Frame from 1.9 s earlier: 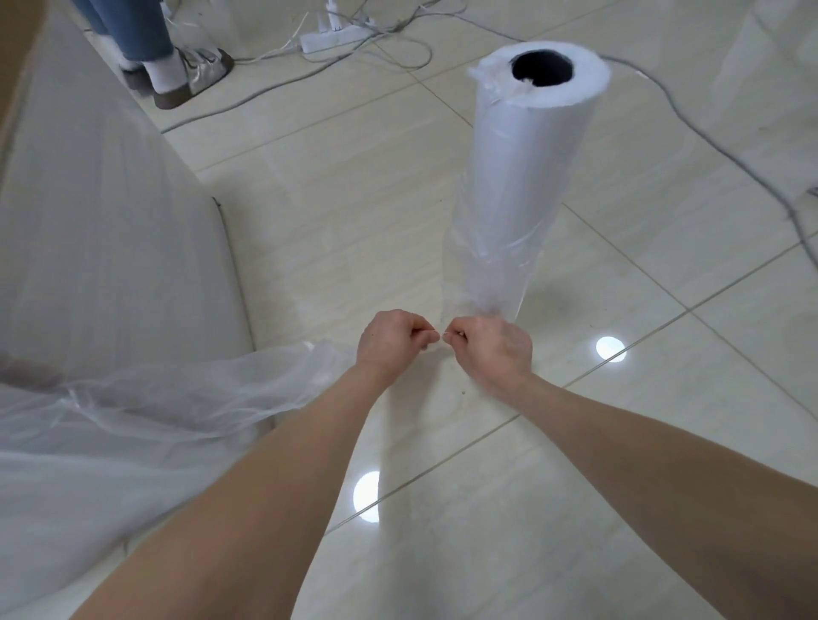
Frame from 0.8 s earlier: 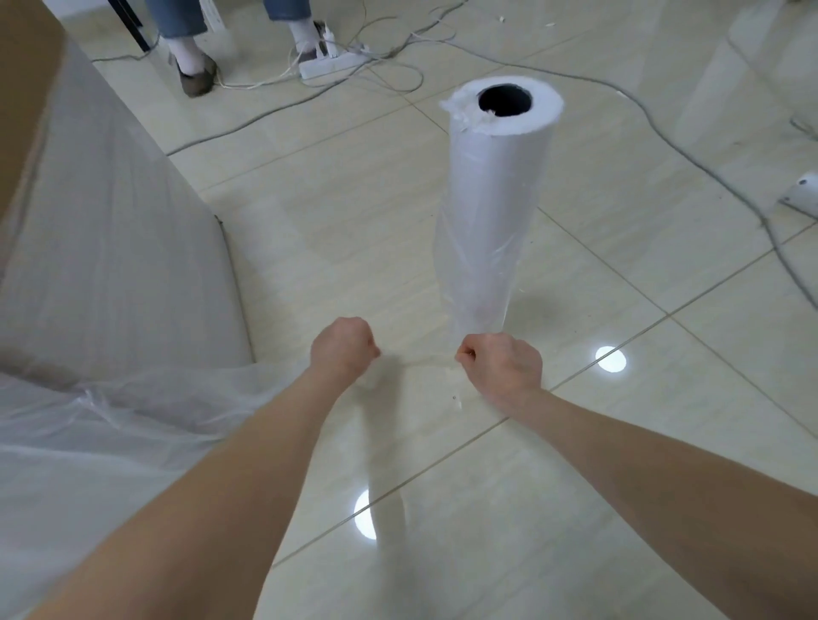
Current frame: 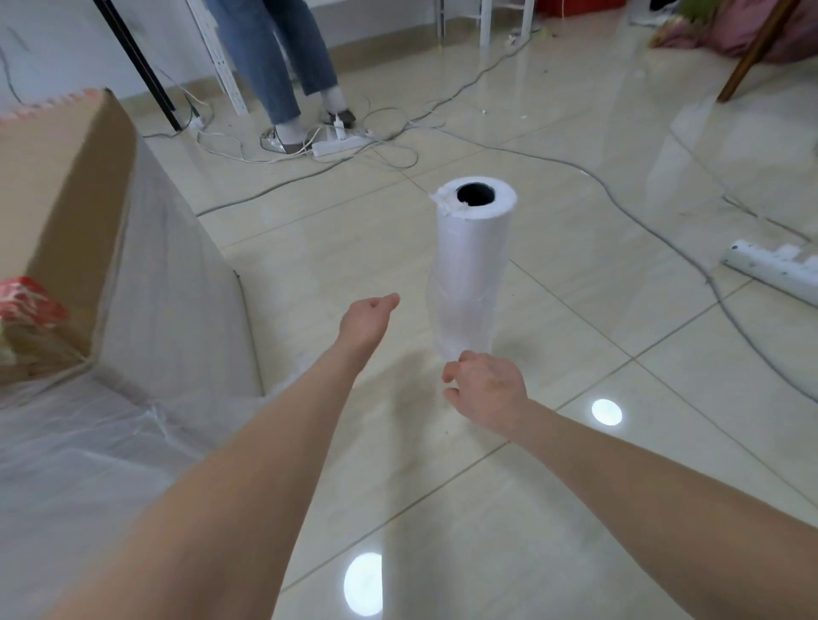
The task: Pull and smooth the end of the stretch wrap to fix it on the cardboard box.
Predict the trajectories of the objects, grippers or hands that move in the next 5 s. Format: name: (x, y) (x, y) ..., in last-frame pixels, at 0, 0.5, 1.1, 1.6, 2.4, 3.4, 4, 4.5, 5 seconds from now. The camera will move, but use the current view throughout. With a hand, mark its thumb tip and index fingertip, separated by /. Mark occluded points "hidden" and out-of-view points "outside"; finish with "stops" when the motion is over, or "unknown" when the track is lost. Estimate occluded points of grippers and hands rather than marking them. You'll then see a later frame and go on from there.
roll of stretch wrap: (469, 271) (469, 271) (471, 246) (470, 224) (450, 156) (428, 177) stops
loose end of clear stretch film: (224, 415) (224, 415) (224, 415) (224, 415) (224, 415) (224, 415) (253, 433) (244, 388) (242, 380)
left hand: (397, 294)/(390, 302) (414, 218)/(419, 233) (455, 194)/(461, 213) (444, 191)/(450, 198) (425, 122)/(428, 133) (319, 368)/(313, 360) (252, 349)/(247, 349) (195, 359)/(190, 350) (221, 317)/(198, 306)
right hand: (447, 379)/(444, 373) (523, 268)/(513, 280) (481, 199)/(485, 219) (476, 190)/(469, 198) (454, 124)/(451, 137) (321, 344)/(311, 336) (241, 398)/(221, 381) (210, 339)/(223, 347) (244, 337)/(239, 333)

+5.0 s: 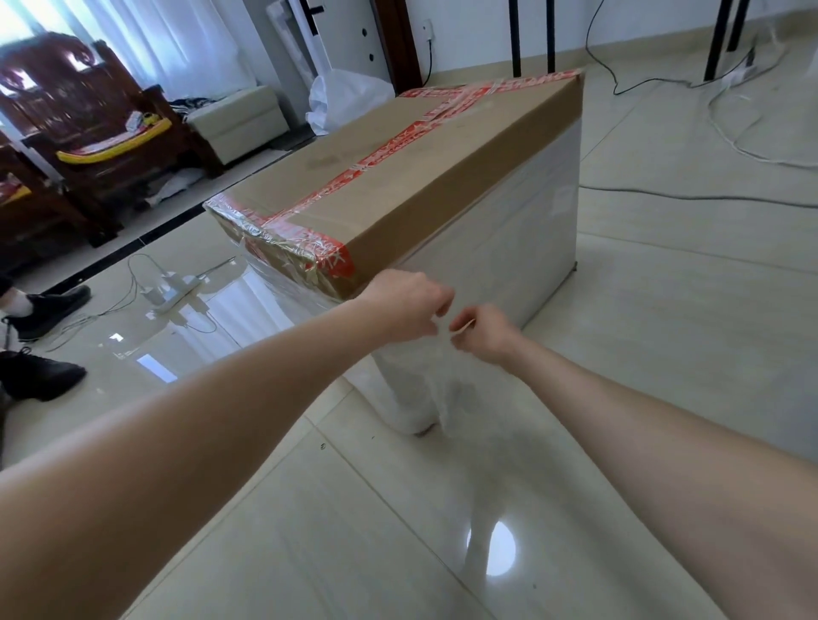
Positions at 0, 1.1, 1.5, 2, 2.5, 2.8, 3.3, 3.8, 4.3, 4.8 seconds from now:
loose end of clear stretch film: (435, 364) (443, 338) (478, 317) (496, 286) (504, 284) (495, 282) (481, 284) (493, 284) (482, 272) (484, 285)
left hand: (436, 323)/(436, 303) (449, 266)/(441, 255) (467, 263)/(464, 265) (520, 226)/(510, 234) (546, 244)/(560, 187) (529, 215)/(520, 210) (527, 213)/(520, 208) (519, 225)/(518, 216) (517, 218)/(514, 208) (508, 211)/(504, 201)
right hand: (455, 342)/(451, 338) (459, 293)/(454, 299) (494, 252)/(503, 259) (527, 215)/(543, 211) (539, 236)/(537, 244) (532, 255)/(531, 261) (540, 260)/(537, 271) (544, 271)/(547, 273) (499, 281)/(512, 259) (529, 313)/(532, 310)

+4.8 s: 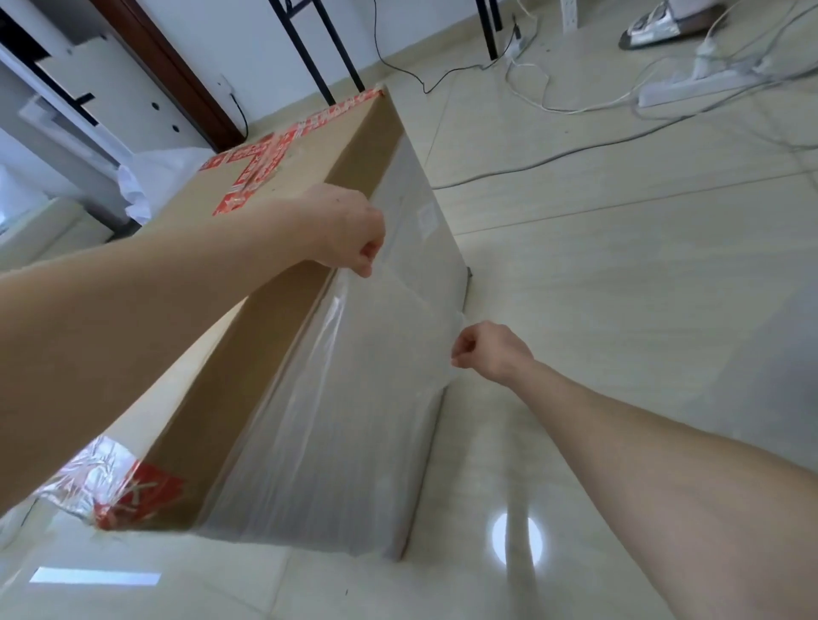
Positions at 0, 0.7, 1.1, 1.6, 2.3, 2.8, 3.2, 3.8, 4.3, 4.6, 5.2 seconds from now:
loose end of clear stretch film: (390, 345) (387, 337) (388, 333) (385, 341) (391, 338) (395, 338) (397, 340) (395, 335) (401, 333) (404, 338) (388, 343)
left hand: (373, 271)/(364, 261) (379, 270)/(373, 258) (378, 245)/(382, 247) (418, 364)/(406, 366) (405, 338)/(419, 297) (411, 300)/(418, 271) (423, 321)/(434, 307) (414, 328)/(426, 286) (424, 286)/(435, 272) (424, 290)/(441, 269) (420, 357)/(433, 323)
right hand: (452, 362)/(453, 358) (455, 345)/(456, 343) (446, 338)/(448, 337) (442, 361)/(454, 350) (427, 311)/(430, 332) (448, 317)/(455, 318) (470, 305)/(481, 309) (426, 294)/(436, 315) (458, 292)/(480, 299) (450, 299)/(471, 301) (436, 331)/(454, 329)

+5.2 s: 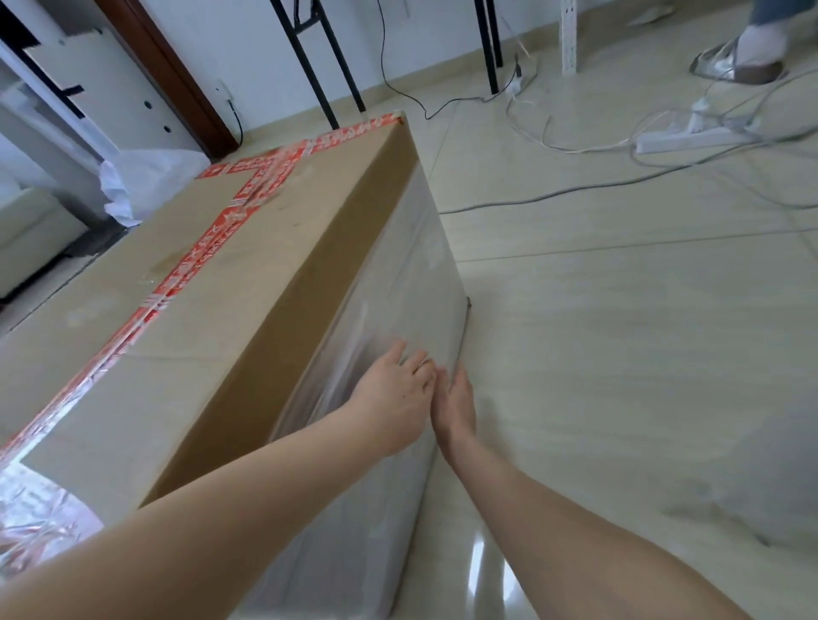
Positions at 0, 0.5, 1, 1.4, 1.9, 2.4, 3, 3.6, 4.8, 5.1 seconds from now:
loose end of clear stretch film: (390, 377) (392, 377) (391, 363) (394, 361) (390, 363) (393, 359) (396, 365) (385, 360) (389, 370) (392, 370)
left hand: (428, 398)/(441, 360) (404, 387)/(416, 342) (418, 349)/(428, 300) (432, 302)/(445, 285) (419, 387)/(435, 346) (413, 354)/(425, 308) (431, 313)/(447, 281) (404, 340)/(419, 295) (413, 364)/(427, 320) (416, 354)/(427, 312)
right hand: (440, 366)/(456, 363) (407, 363)/(425, 361) (432, 322)/(445, 331) (459, 315)/(473, 324) (422, 371)/(443, 364) (432, 331)/(448, 335) (443, 327)/(462, 330) (409, 320)/(431, 314) (429, 346)/(449, 348) (438, 332)/(452, 339)

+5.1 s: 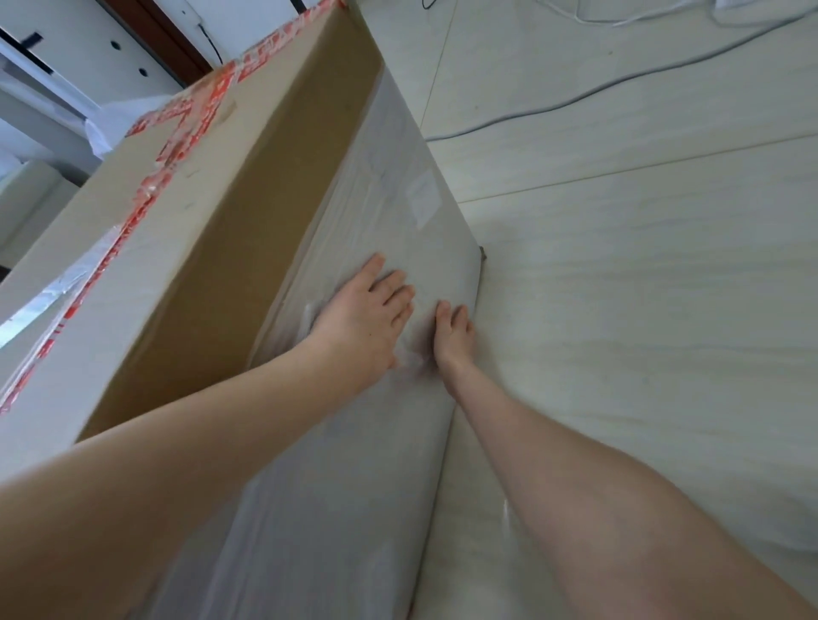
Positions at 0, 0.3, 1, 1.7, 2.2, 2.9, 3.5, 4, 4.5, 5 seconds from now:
loose end of clear stretch film: (386, 360) (381, 358) (365, 367) (375, 366) (375, 363) (388, 359) (369, 351) (368, 356) (378, 364) (369, 361)
left hand: (407, 351)/(419, 291) (400, 288)/(408, 226) (384, 337)/(394, 265) (392, 322)/(389, 246) (408, 353)/(422, 293) (418, 272)/(421, 237) (420, 375)/(433, 318) (418, 370)/(429, 314) (400, 332)/(410, 269) (386, 337)/(402, 272)
right hand: (443, 304)/(463, 307) (448, 290)/(480, 292) (383, 302)/(417, 286) (408, 289)/(436, 278) (420, 318)/(449, 313) (466, 296)/(486, 296) (439, 321)/(462, 316) (436, 315)/(458, 309) (424, 313)/(451, 304) (401, 307)/(433, 296)

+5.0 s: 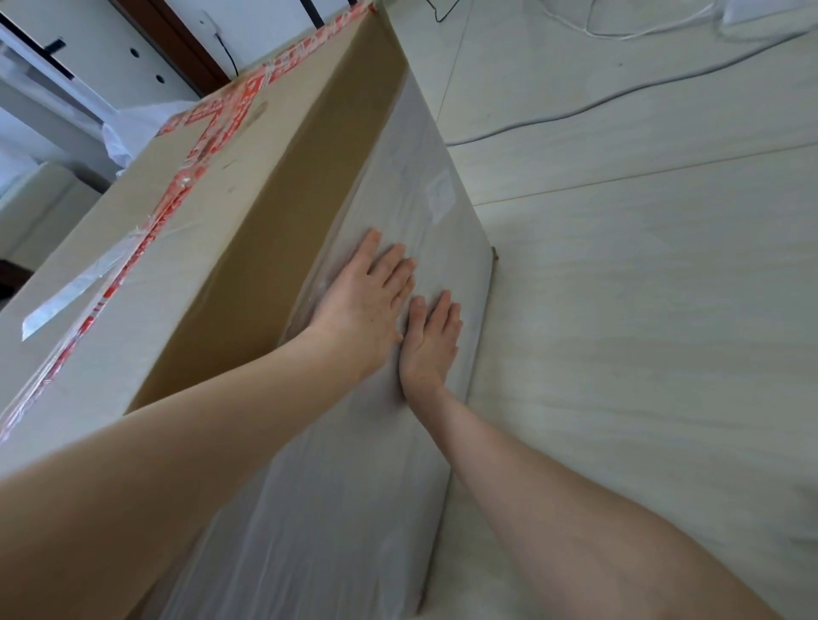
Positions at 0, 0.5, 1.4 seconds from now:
left hand: (407, 327)/(423, 264) (420, 270)/(431, 208) (413, 259)/(419, 208)
right hand: (419, 301)/(448, 292) (429, 271)/(455, 267) (442, 262)/(465, 261)

